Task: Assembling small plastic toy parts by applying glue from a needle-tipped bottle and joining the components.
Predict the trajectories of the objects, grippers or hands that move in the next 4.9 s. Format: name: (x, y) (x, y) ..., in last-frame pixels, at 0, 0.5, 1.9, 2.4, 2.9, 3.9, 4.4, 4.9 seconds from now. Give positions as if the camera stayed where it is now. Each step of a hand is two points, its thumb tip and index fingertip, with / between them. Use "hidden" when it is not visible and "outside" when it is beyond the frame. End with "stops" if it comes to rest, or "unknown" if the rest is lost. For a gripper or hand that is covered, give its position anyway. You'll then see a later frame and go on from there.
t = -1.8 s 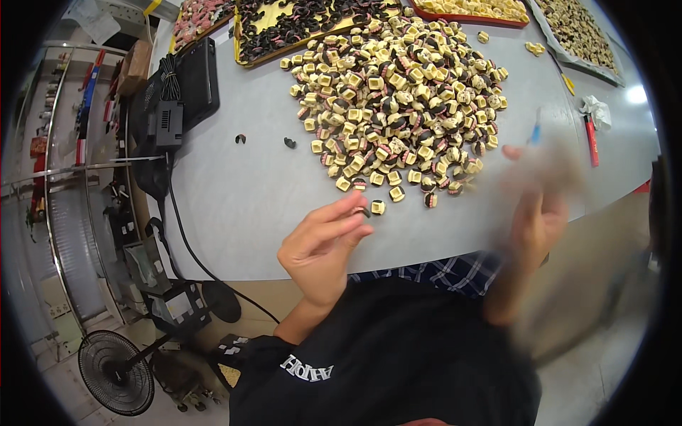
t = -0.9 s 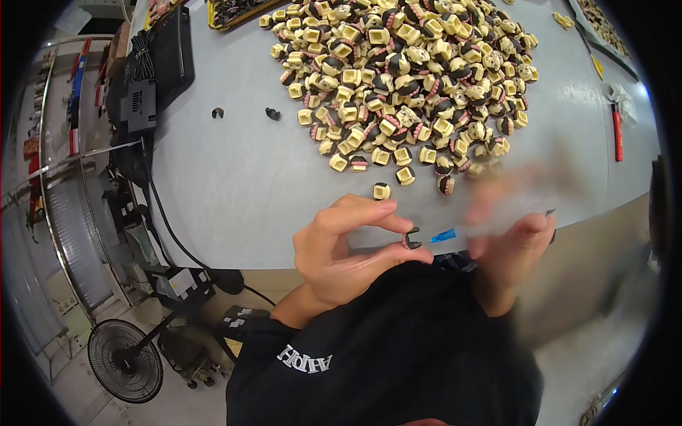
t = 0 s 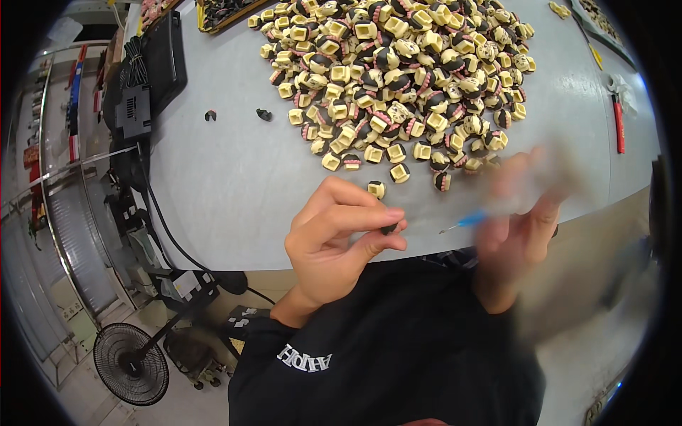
glue bottle with blue needle tip: (517, 206) (476, 204) (479, 216) (475, 215) (540, 196) (568, 134) stops
black C-shaped toy hair piece: (389, 228) (367, 243) (377, 244) (378, 243) (359, 229) (347, 213) (367, 229) (368, 245)
cream toy head: (559, 10) (559, 10) (559, 10) (559, 10) (559, 10) (566, 11) (522, 86) (388, 237)
left hand: (407, 238)/(392, 210) (381, 271)/(371, 222) (394, 279)/(378, 225) (400, 267)/(382, 219) (375, 259)/(364, 209) (346, 235)/(349, 193) (376, 238)/(362, 210) (388, 268)/(376, 229)
right hand: (574, 191)/(530, 153) (543, 191)/(493, 153) (538, 213)/(498, 171) (529, 217)/(496, 173) (589, 213)/(566, 162) (567, 13)/outside (635, 240)/(653, 210) (398, 245)/(402, 207)

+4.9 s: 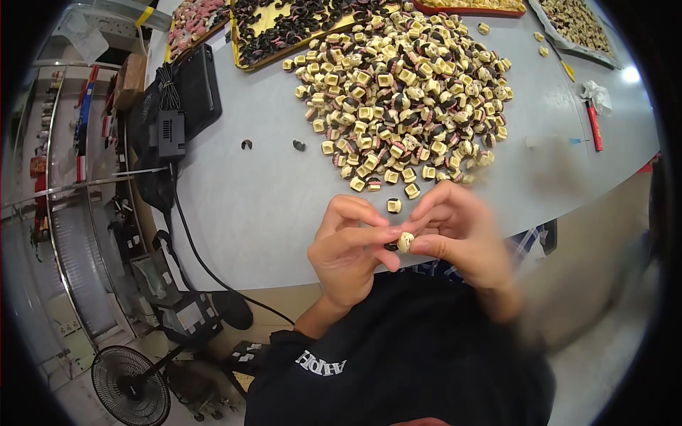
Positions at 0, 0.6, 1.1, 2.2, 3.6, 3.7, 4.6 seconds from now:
glue bottle with blue needle tip: (546, 145) (546, 145) (546, 145) (546, 145) (504, 207) (500, 208) (493, 207)
black C-shaped toy hair piece: (392, 245) (403, 238) (442, 208) hidden hidden hidden hidden
black C-shaped toy hair piece: (299, 145) (299, 145) (299, 145) (317, 162) (431, 220) stops
cream toy head: (406, 242) (406, 244) (438, 215) (493, 169) stops
left hand: (409, 264)/(399, 231) (410, 265)/(403, 225) (355, 226)/(364, 207) (315, 165)/(308, 151) (436, 246)/(405, 206) (438, 246)/(409, 209) (440, 250)/(415, 215)
right hand: (416, 245)/(417, 214) (410, 246)/(397, 212) (448, 226)/(427, 206) (566, 155)/(581, 139) (546, 202)/(509, 166) (540, 203)/(505, 169) (530, 201)/(502, 174)

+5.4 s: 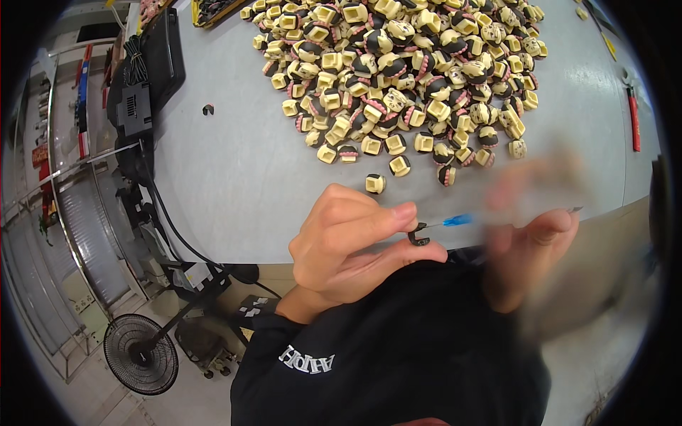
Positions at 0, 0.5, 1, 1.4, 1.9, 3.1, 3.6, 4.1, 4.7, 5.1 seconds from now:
glue bottle with blue needle tip: (517, 211) (620, 143) (589, 104) (589, 104) (589, 104) (589, 104) (589, 104) (589, 104) (589, 104) hidden
black C-shaped toy hair piece: (418, 234) (408, 237) (412, 237) (402, 228) (394, 237) (450, 234) (438, 262) (429, 276) hidden hidden
black C-shaped toy hair piece: (208, 110) (208, 110) (208, 110) (208, 110) (208, 110) (208, 110) (208, 110) (208, 110) (208, 110) (224, 122)
cream toy head: (582, 13) (582, 13) (582, 13) hidden (565, 232) (454, 244) (438, 270) (424, 281) (470, 210) hidden
left hand: (437, 254)/(406, 209) (430, 252)/(386, 208) (430, 244)/(395, 206) (426, 237)/(386, 199) (420, 246)/(384, 213) (431, 290)/(400, 239) (432, 271)/(433, 247) (417, 258)/(429, 258) (424, 231)/(436, 207) (226, 136)/(207, 109)
right hand: (571, 222)/(538, 161) (608, 160)/(625, 142) unknown

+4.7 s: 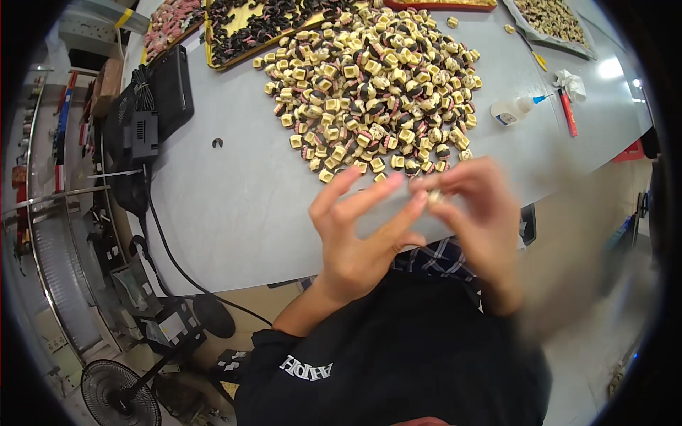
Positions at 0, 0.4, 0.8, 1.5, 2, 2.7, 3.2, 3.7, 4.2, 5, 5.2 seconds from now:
glue bottle with blue needle tip: (511, 110) hidden hidden hidden (541, 135) (485, 198) (477, 197) (477, 197) (482, 196) (483, 193) (509, 167)
black C-shaped toy hair piece: (217, 143) (238, 153) (258, 163) (308, 188) (355, 187) (407, 227) (410, 228) (412, 226) (412, 225) (409, 224) (401, 220)
left hand: (403, 224)/(409, 196) (237, 164)/(223, 139) (225, 154)/(220, 142) (295, 186)/(308, 166) (344, 185)/(356, 169) (417, 262)/(409, 214) (421, 264)/(412, 217) (424, 261)/(409, 222) (425, 260)/(406, 223) (421, 262)/(409, 213) (411, 262)/(403, 214)
right hand: (432, 206)/(443, 169) (535, 159)/(544, 150) (559, 149)/(566, 138) (512, 115)/(520, 93) (532, 131)/(533, 106) (531, 183)/(489, 155) (515, 190)/(482, 165) (514, 191)/(483, 166) (524, 191)/(490, 163) (522, 190)/(492, 160) (515, 164)/(508, 140)

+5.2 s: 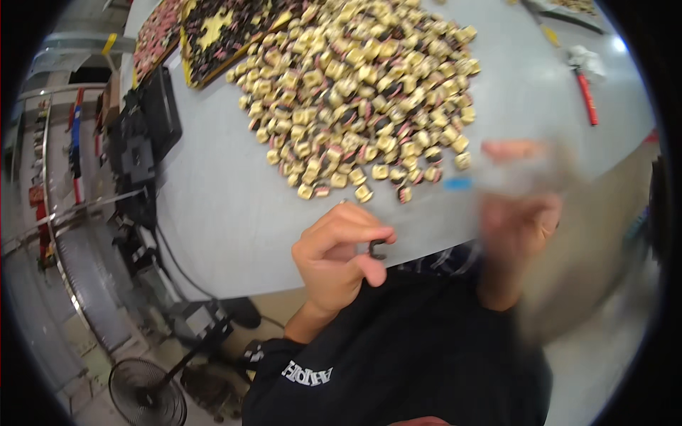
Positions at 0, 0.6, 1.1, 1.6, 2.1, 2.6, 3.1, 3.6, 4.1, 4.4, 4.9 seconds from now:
glue bottle with blue needle tip: (514, 179) (519, 70) (516, 39) (516, 39) (516, 39) (516, 39) (516, 39) (516, 39) (521, 37) (580, 71) (588, 103)
black C-shaped toy hair piece: (376, 249) (374, 250) (372, 246) (365, 253) (373, 254) (395, 249) (405, 235) (362, 220) hidden hidden hidden
cream toy head: outside outside outside (554, 2) (392, 249) (399, 258) (407, 242) (363, 223) hidden hidden hidden
left hand: (390, 291)/(386, 235) (388, 273)/(382, 236) (386, 262)/(379, 227) (381, 276)/(375, 232) (394, 282)/(378, 235) (401, 274)/(373, 216) (400, 261)/(380, 229) (375, 233)/(358, 213) (350, 199)/(345, 174) (339, 200)/(334, 178) (292, 204)/(285, 187)
right hand: (521, 177)/(515, 141) (531, 74)/(540, 53) (527, 1)/outside (569, 9)/outside (400, 250)/(398, 211) (399, 259)/(382, 230) (421, 251)/(389, 213) (499, 130)/(496, 103) (504, 37)/(518, 37) (551, 63)/(566, 65) (610, 105)/(605, 92)

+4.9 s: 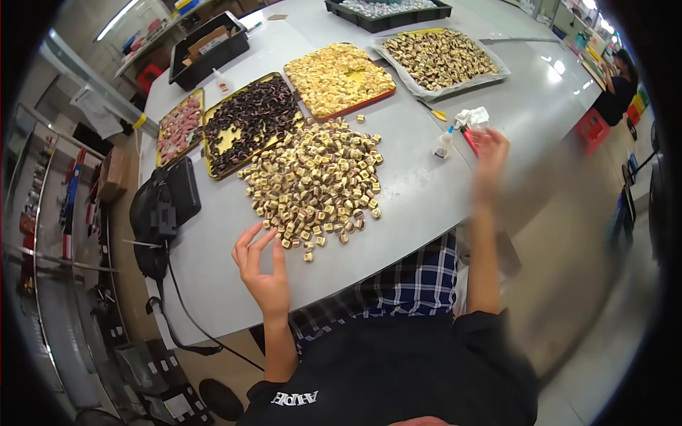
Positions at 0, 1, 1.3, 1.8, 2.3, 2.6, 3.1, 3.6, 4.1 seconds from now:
handful of black toy hair pieces: hidden hidden hidden (253, 109) (248, 108) (210, 115) (218, 239) (229, 248) (220, 247)
left hand: (279, 245)/(276, 234) (247, 147)/(224, 136) (274, 118)/(240, 107) (277, 108)/(264, 106) (258, 100)/(255, 108) (217, 103)/(226, 111) (223, 228)/(223, 233) (233, 239)/(230, 236) (284, 257)/(281, 244)
right hand: (482, 136)/(482, 130) (493, 141)/(492, 135) (493, 148)/(492, 144) (499, 147)/(497, 142) (497, 149)/(497, 145) (496, 145)/(495, 141) (499, 151)/(500, 147) (369, 151)/(367, 137) (357, 130)/(356, 123)

